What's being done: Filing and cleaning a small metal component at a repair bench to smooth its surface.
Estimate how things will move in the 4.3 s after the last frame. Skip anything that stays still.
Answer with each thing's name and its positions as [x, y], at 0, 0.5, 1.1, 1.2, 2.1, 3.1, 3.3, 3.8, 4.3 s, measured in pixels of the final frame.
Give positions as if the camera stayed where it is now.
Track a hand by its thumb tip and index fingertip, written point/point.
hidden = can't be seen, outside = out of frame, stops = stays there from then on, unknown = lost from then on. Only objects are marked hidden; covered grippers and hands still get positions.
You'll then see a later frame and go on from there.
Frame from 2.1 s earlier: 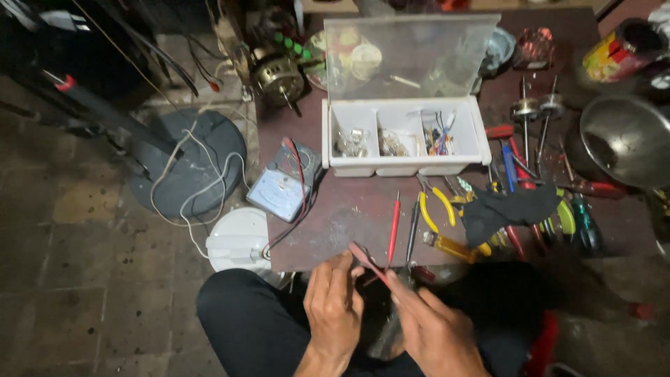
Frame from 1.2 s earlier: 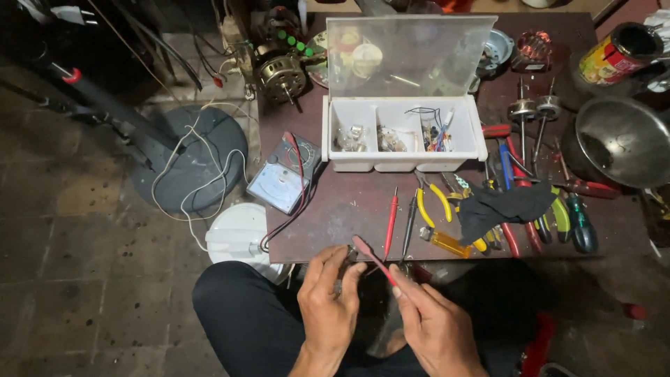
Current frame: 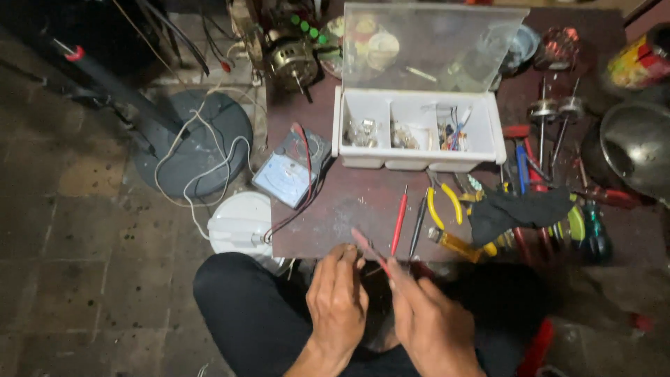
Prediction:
red toothbrush: [385, 266] [393, 263] [390, 271] [383, 262] [400, 275] [387, 269] [387, 263] [399, 268] [390, 273]
left hand: [354, 264]/[355, 250] [364, 262]/[360, 249] [358, 265]/[360, 256] [360, 265]/[360, 255] [372, 266]/[363, 252] [351, 265]/[360, 256] [351, 267]/[358, 257] [361, 268]/[360, 253] [355, 270]/[360, 254]
right hand: [395, 293]/[391, 263] [407, 287]/[399, 263] [404, 296]/[398, 272] [397, 290]/[389, 261] [414, 301]/[408, 275] [405, 295]/[395, 268] [401, 294]/[392, 265] [416, 292]/[409, 269] [408, 302]/[398, 273]

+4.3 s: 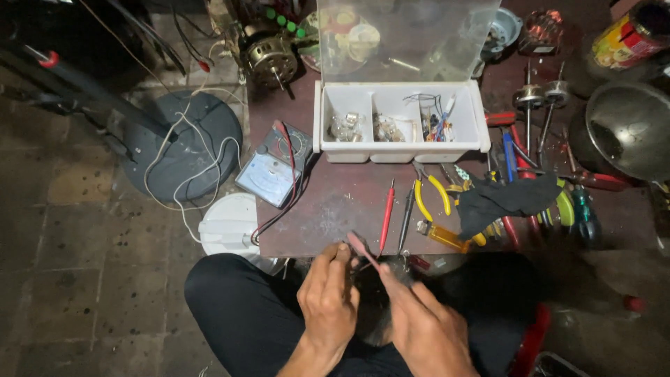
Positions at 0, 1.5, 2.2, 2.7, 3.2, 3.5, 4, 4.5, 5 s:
red toothbrush: [378, 268] [384, 266] [377, 268] [380, 270] [389, 249] [387, 266] [379, 262] [377, 260] [377, 248]
right hand: [397, 296]/[386, 268] [401, 293]/[390, 267] [395, 299]/[386, 267] [402, 304]/[389, 273] [404, 282]/[396, 249] [406, 296]/[393, 267] [399, 294]/[385, 264] [394, 290]/[383, 261] [394, 285]/[383, 252]

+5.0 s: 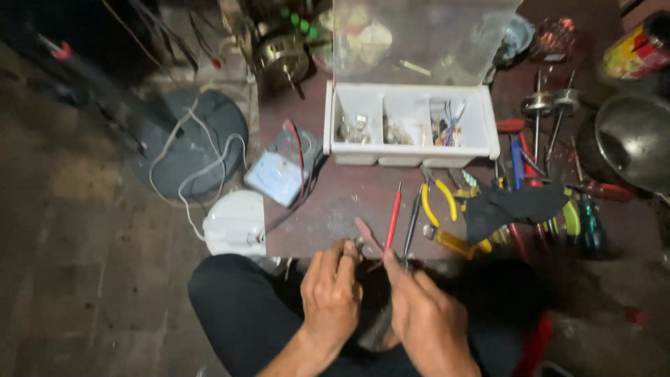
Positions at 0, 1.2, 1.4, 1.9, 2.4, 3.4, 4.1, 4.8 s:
red toothbrush: [382, 251] [386, 270] [380, 267] [380, 270] [382, 269] [386, 266] [383, 267] [415, 250]
right hand: [399, 288]/[389, 255] [410, 299]/[395, 272] [397, 296]/[386, 270] [403, 301]/[389, 273] [394, 300]/[388, 271] [402, 297]/[394, 270] [400, 290]/[392, 262] [425, 275]/[419, 253]

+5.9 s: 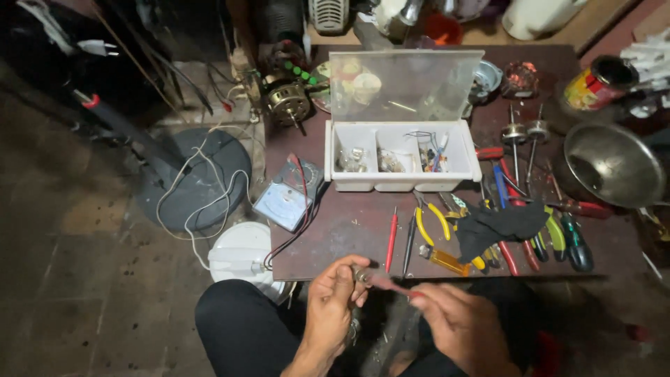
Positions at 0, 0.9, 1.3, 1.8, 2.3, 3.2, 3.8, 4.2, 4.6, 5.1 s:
red toothbrush: [408, 292] [432, 294] [401, 293] [432, 268] [408, 259] [387, 291] [392, 242] [405, 251] stops
small cylindrical metal component: [360, 276] [345, 262] [361, 271] [351, 271] [351, 275] [347, 273] [342, 279] [345, 266] [345, 265] [323, 273]
left hand: [346, 265]/[368, 264] [333, 253]/[353, 249] [346, 257]/[371, 262] [335, 261]/[357, 264] [336, 263]/[360, 264] [338, 267]/[362, 265] [330, 273]/[346, 265] [337, 264]/[351, 256] [337, 270]/[353, 254] [322, 277]/[333, 256]
right hand: [417, 299]/[415, 296] [442, 299]/[433, 295] [407, 300]/[404, 293] [443, 276]/[435, 270] [414, 265]/[417, 262] [402, 295]/[392, 298] [401, 256]/[395, 241] [446, 270]/[443, 254] [447, 266]/[447, 243] [551, 222]/[547, 211]

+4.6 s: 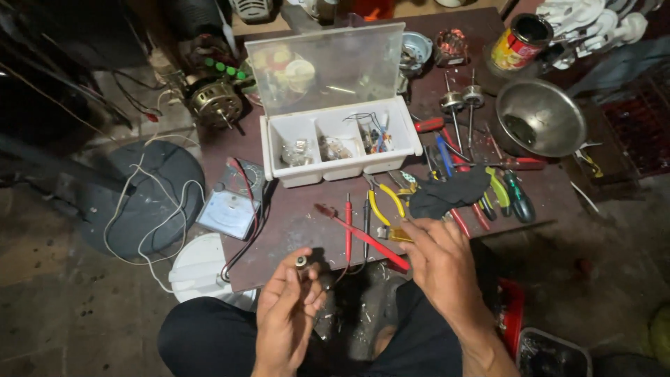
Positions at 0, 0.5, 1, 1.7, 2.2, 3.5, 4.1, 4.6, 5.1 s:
small cylindrical metal component: [301, 264] [281, 276] [291, 274] [298, 275] [303, 277] [306, 276] [306, 276] [310, 276] [313, 278]
black cloth: [449, 193] [459, 191] [452, 195] [463, 200] stops
blue utility knife: [445, 156] [445, 156] [445, 156] [420, 241] [361, 286] [356, 283] [357, 286] [362, 282] [358, 285]
left hand: [293, 271]/[309, 251] [280, 281]/[291, 256] [295, 284]/[296, 254] [301, 285]/[310, 253] [304, 285]/[317, 259] [308, 283]/[328, 264] [309, 284]/[326, 260] [313, 284]/[328, 259] [315, 285]/[334, 263]
right hand: [403, 244]/[399, 222] [491, 184]/[486, 174] [447, 170]/[455, 157] [423, 250]/[408, 252] [374, 296]/[366, 274] [378, 290]/[368, 274] stops

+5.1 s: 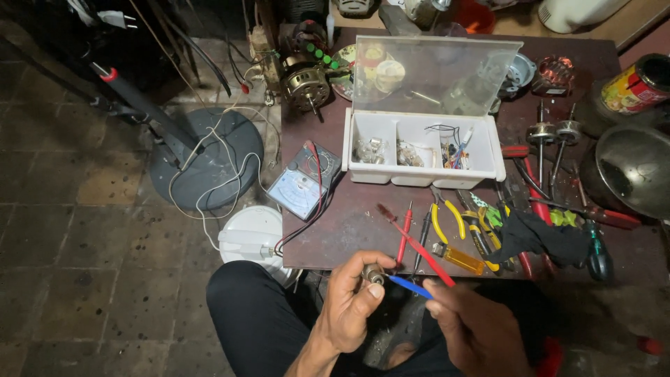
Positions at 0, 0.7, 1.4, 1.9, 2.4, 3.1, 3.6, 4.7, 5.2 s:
small cylindrical metal component: [374, 274] [359, 261] [361, 248] [371, 250] [415, 260] hidden hidden hidden [459, 258]
black cloth: [541, 239] [541, 239] [541, 239] [539, 235] [573, 263] [492, 248] [484, 252] [484, 252] [483, 261]
blue utility knife: [426, 294] [478, 247] [510, 218] stops
left hand: [378, 282]/[395, 266] [364, 273]/[374, 250] [362, 262]/[357, 239] [375, 267]/[362, 241] [410, 270]/[416, 238] [457, 277]/[466, 249] [452, 279]/[455, 242] [459, 281]/[455, 267] [452, 273]/[446, 257]
right hand: [435, 306]/[426, 285] [487, 261]/[483, 243] [428, 261]/[438, 243] [550, 247]/[562, 232] [643, 310]/outside [474, 256]/[470, 239] [457, 267]/[461, 235] [475, 254]/[474, 282] [502, 252]/[461, 242]

